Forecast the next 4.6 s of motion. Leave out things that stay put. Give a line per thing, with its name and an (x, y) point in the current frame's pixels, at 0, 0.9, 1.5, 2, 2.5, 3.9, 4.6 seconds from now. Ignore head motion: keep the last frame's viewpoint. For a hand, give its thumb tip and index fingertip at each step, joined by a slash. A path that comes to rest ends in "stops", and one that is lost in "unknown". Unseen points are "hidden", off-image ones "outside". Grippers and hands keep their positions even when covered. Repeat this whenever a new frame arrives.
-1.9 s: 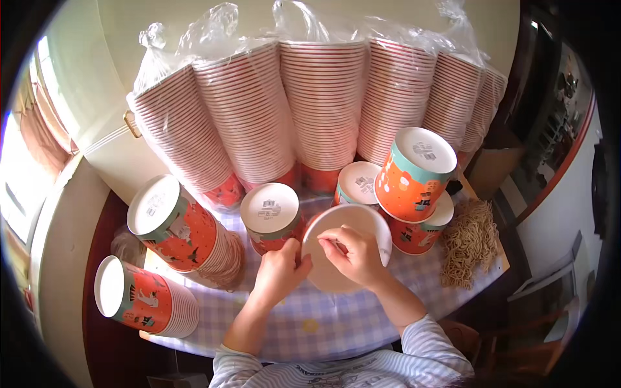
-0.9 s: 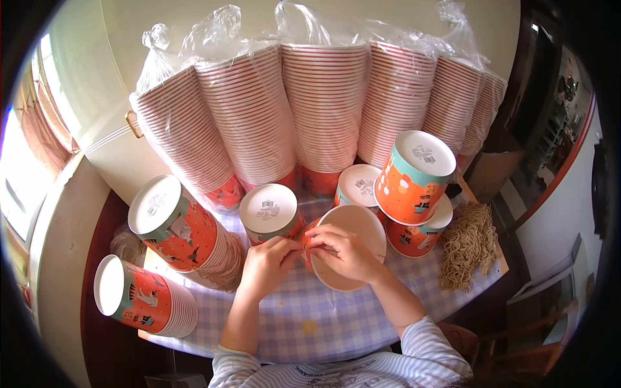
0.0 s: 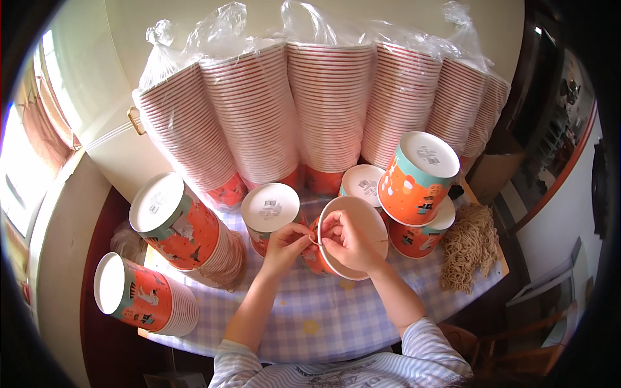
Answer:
orange and teal paper bucket: (346, 239) (350, 238) (347, 242) (344, 255) (343, 243) (338, 245) (338, 245)
left hand: (310, 236)/(311, 235) (318, 237)/(319, 236) (313, 258)/(320, 243) (313, 258)/(310, 252) (318, 256)/(314, 251) (311, 253)/(313, 255) (309, 252)/(312, 250)
right hand: (322, 241)/(323, 224) (328, 239)/(327, 227) (325, 245)/(326, 235) (333, 241)/(334, 234) (332, 241)/(335, 238) (317, 251)/(317, 249) (313, 248)/(318, 243)

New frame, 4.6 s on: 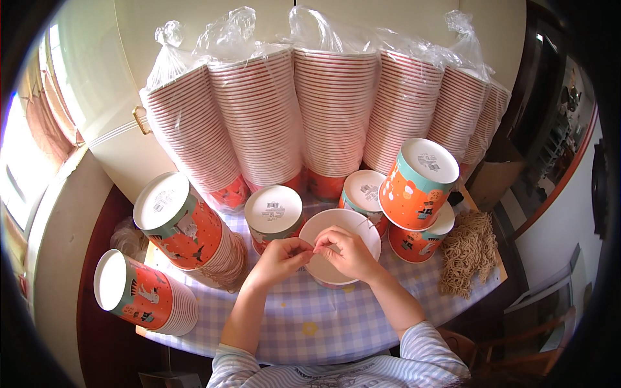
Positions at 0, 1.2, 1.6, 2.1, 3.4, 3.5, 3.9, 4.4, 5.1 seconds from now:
left hand: (311, 254)/(314, 252) (300, 250)/(295, 245) (309, 260)/(308, 249) (309, 259)/(307, 255) (309, 258)/(312, 256) (309, 256)/(312, 256) (309, 256)/(310, 255) stops

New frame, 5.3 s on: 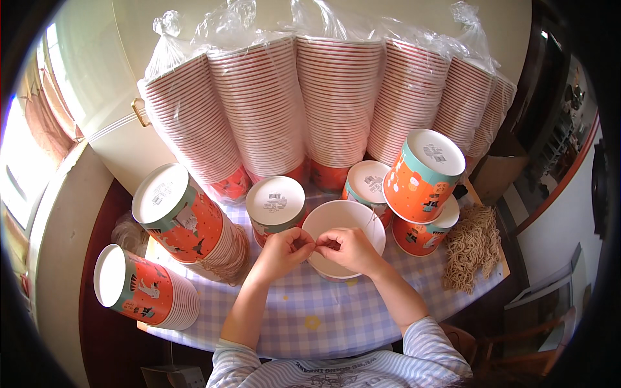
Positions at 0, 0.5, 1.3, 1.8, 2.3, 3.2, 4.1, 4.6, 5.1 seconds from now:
left hand: (312, 246)/(310, 244) (314, 251)/(312, 246) (315, 252)/(313, 245) (313, 248)/(312, 245) (312, 246)/(312, 243) (309, 246)/(307, 245) (306, 237)/(307, 230) (306, 238)/(310, 232) (305, 241)/(302, 230)

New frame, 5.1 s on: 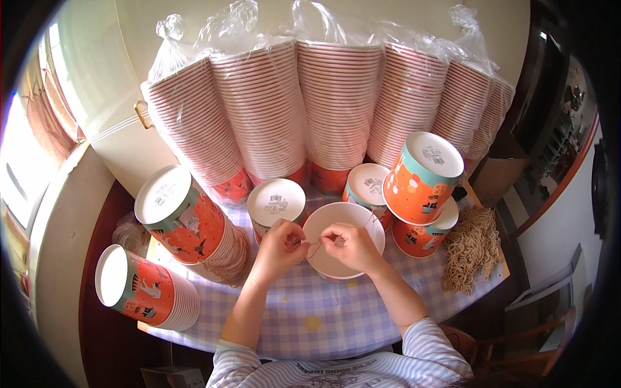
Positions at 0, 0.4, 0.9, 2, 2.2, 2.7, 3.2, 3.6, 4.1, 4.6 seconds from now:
left hand: (306, 243)/(303, 231) (318, 249)/(312, 243) (319, 248)/(318, 245) (317, 245)/(320, 244) (321, 250)/(323, 247) (314, 246)/(315, 245) (311, 246)/(311, 245) (304, 246)/(306, 241) (309, 252)/(312, 246) (315, 253)/(314, 249)
right hand: (324, 240)/(323, 239) (324, 239)/(323, 236) (326, 240)/(324, 237) (328, 246)/(327, 242) (325, 244)/(324, 240) (313, 256)/(313, 235) (317, 250)/(317, 246) stops

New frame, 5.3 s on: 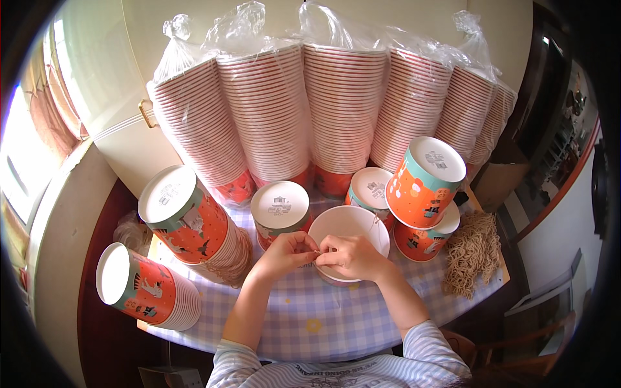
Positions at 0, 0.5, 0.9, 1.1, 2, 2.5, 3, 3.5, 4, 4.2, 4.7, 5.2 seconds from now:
left hand: (318, 254)/(317, 249) (315, 251)/(316, 249) (316, 252)/(315, 250) (315, 250)/(313, 250) (316, 250)/(317, 249) (316, 251)/(316, 248) (317, 253)/(314, 249) (315, 251)/(315, 246) (316, 249)/(318, 243) (317, 249)/(318, 244) (310, 242)/(312, 240) (312, 243)/(316, 242)
right hand: (325, 263)/(321, 263) (323, 254)/(324, 250) (323, 255)/(324, 250) (323, 254)/(323, 250) (322, 250)/(326, 246) (325, 249)/(327, 245) (326, 249)/(327, 245) (326, 248)/(329, 244) (324, 248)/(327, 244) (324, 248)/(327, 245) (320, 253)/(322, 244) (323, 249)/(323, 243)

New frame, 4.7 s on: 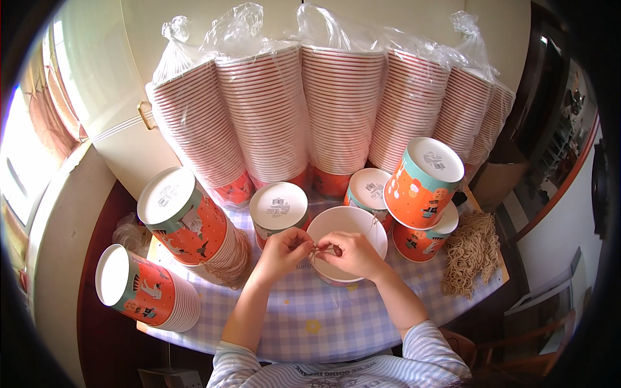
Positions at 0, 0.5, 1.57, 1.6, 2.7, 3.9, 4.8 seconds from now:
left hand: (309, 243)/(311, 241) (311, 244)/(315, 243) (317, 254)/(317, 247) (318, 256)/(317, 248) (315, 252)/(312, 240) (321, 255)/(318, 249) (320, 245)/(318, 241)
right hand: (319, 254)/(321, 245) (322, 250)/(322, 244) (323, 249)/(324, 244) (323, 248)/(324, 244) (321, 255)/(316, 245) (326, 242)/(326, 240) (326, 242)/(325, 240)

